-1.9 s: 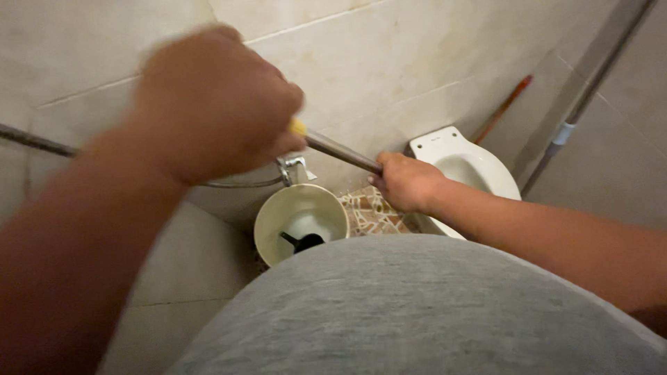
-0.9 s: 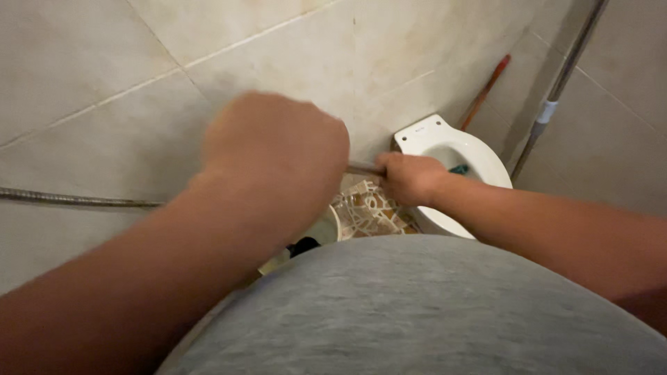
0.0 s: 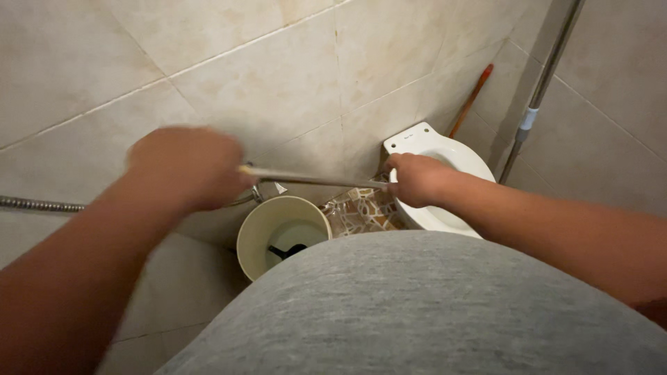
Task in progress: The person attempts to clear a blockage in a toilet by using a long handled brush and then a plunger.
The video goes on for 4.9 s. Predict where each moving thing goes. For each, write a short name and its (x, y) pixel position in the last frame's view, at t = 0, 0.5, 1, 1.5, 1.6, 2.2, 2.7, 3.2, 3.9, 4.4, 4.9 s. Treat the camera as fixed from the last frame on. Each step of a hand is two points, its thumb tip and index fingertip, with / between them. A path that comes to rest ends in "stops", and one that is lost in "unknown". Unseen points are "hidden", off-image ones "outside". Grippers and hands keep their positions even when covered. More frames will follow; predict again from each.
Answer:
long-handled brush with metal shaft, yellow grip and green head: (328, 181) (299, 195) (354, 169) (351, 137) (363, 155) (357, 157) (371, 132) (391, 118) (406, 124) (394, 105) (399, 118)
left hand: (249, 180)/(224, 178) (205, 209)/(187, 204) (298, 157)/(294, 154) (291, 128)/(270, 108) (301, 125)/(299, 120) (298, 142)/(296, 141) (338, 126)/(321, 101) (432, 64)/(407, 89) (427, 20)/(424, 63) outside/(365, 19) outside/(369, 41)
right hand: (386, 190)/(387, 170) (369, 199)/(378, 188) (352, 189)/(363, 177) (362, 161)/(374, 158) (365, 169)/(374, 167) (363, 173)/(372, 170) (369, 155)/(381, 153) (381, 143)/(389, 143) (397, 147)/(410, 145) (464, 100)/(456, 123) (533, 135)/(498, 155)

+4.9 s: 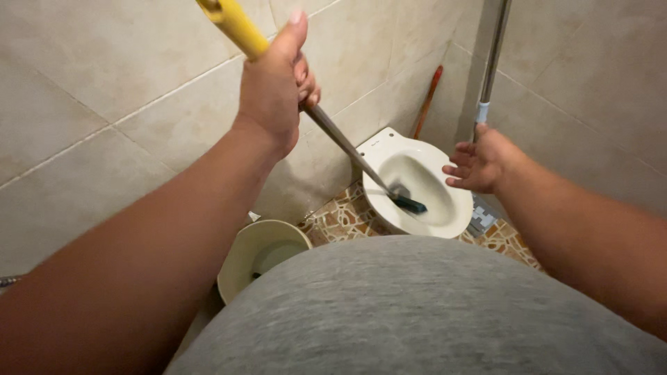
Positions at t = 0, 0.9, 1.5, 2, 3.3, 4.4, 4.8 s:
long-handled brush with metal shaft, yellow grip and green head: (331, 130) (333, 134) (316, 160) (296, 175) (289, 190) (305, 157) (301, 153)
left hand: (297, 14)/(288, 67) (293, 27)/(295, 78) (266, 77)/(273, 126) (238, 128)/(264, 157) (227, 168)/(241, 170) (263, 73)/(266, 121) (246, 81)/(256, 127)
right hand: (479, 125)/(453, 148) (470, 132)/(440, 153) (399, 131)/(387, 153) (317, 200)/(321, 178) (336, 225)/(347, 218) (358, 222)/(368, 224) (364, 196)/(376, 191)

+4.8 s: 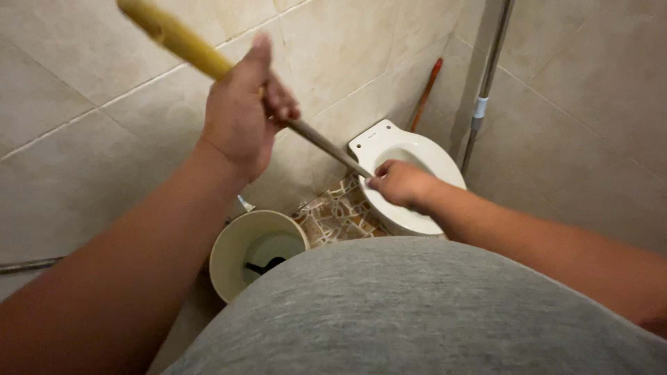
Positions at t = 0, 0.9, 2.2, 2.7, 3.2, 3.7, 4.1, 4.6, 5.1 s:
long-handled brush with metal shaft, yellow grip and green head: (311, 134) (267, 185) (279, 173) (277, 173) (325, 162) (327, 153) (282, 157) (273, 146) (261, 149)
left hand: (256, 51)/(264, 103) (146, 161)/(181, 181) (174, 135)/(194, 161) (194, 138)/(214, 157) (278, 120)/(286, 145) (273, 103)/(282, 133) (205, 103)/(212, 127) (185, 80)/(196, 110) (161, 87)/(177, 115)
right hand: (368, 182)/(380, 178) (366, 187)/(374, 187) (376, 195)/(385, 198) (369, 197)/(378, 201) (369, 195)/(377, 199) (374, 197)/(384, 199) (375, 198)/(385, 201) (377, 196)/(387, 199) (381, 195)/(391, 195)

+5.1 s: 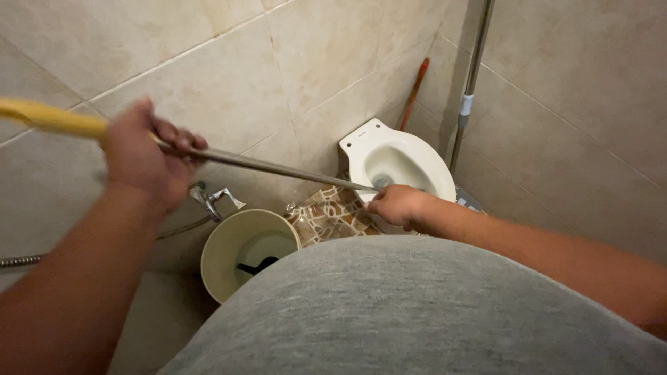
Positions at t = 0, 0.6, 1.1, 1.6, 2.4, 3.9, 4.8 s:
long-handled brush with metal shaft, yellow grip and green head: (245, 162) (281, 167) (256, 173) (298, 178) (254, 186) (257, 197) (293, 169)
left hand: (146, 102)/(161, 130) (216, 109)/(227, 141) (164, 135)/(181, 154) (256, 145)/(268, 166) (164, 151)/(176, 166) (125, 189)/(167, 194) (218, 106)/(245, 143)
right hand: (366, 207)/(377, 207) (360, 208)/(369, 209) (356, 208)/(366, 211) (353, 209)/(366, 211) (356, 211)/(366, 215) (353, 208)/(362, 218) (364, 192)/(374, 196)

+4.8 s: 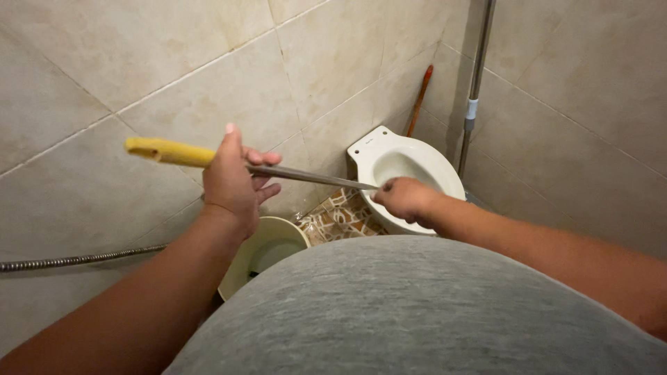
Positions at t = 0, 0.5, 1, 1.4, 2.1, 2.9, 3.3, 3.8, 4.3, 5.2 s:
long-handled brush with metal shaft, yellow grip and green head: (297, 175) (297, 167) (309, 169) (271, 194) (245, 241) (405, 330) (478, 366) (531, 344) (494, 352) (514, 358)
left hand: (222, 118)/(250, 152) (226, 119)/(251, 147) (269, 128)/(284, 156) (214, 166)/(237, 187) (131, 240)/(172, 254) outside outside outside outside outside
right hand: (369, 195)/(379, 198) (367, 186)/(373, 190) (355, 186)/(366, 169) (287, 223)/(283, 184) (278, 239)/(292, 230) (399, 298)/(399, 278) (459, 334)/(448, 317) (472, 319)/(448, 306) (467, 328)/(464, 303) (468, 328)/(466, 299)

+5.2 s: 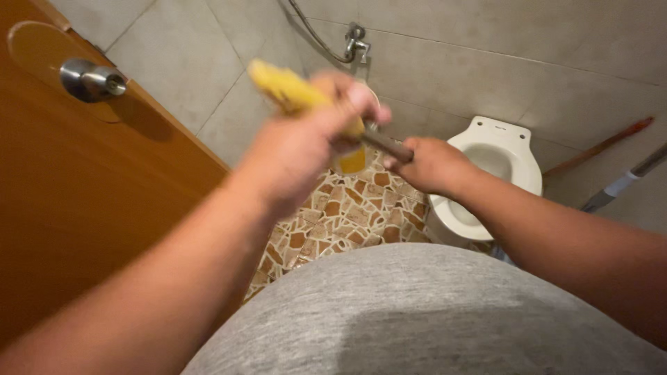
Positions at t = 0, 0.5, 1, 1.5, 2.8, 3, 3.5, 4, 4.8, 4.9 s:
long-handled brush with metal shaft, yellow grip and green head: (388, 146) (441, 127) (376, 154) (220, 177) (324, 204) (344, 198) (372, 193) (337, 209) (297, 209) (287, 196)
left hand: (358, 91)/(371, 106) (489, 7)/(453, 72) (332, 78)/(338, 126) outside/(86, 168) (278, 188)/(288, 204) (305, 195)/(313, 201) (363, 191)/(370, 192) (300, 180)/(321, 197) (227, 161)/(267, 184) (201, 161)/(250, 182)
right hand: (387, 167)/(408, 167) (421, 129)/(432, 148) (374, 166)/(388, 173) (271, 186)/(297, 180) (339, 213)/(350, 213) (351, 209)/(365, 206) (376, 202)/(382, 192) (344, 220)/(357, 217) (318, 221)/(332, 216) (317, 213)/(332, 209)

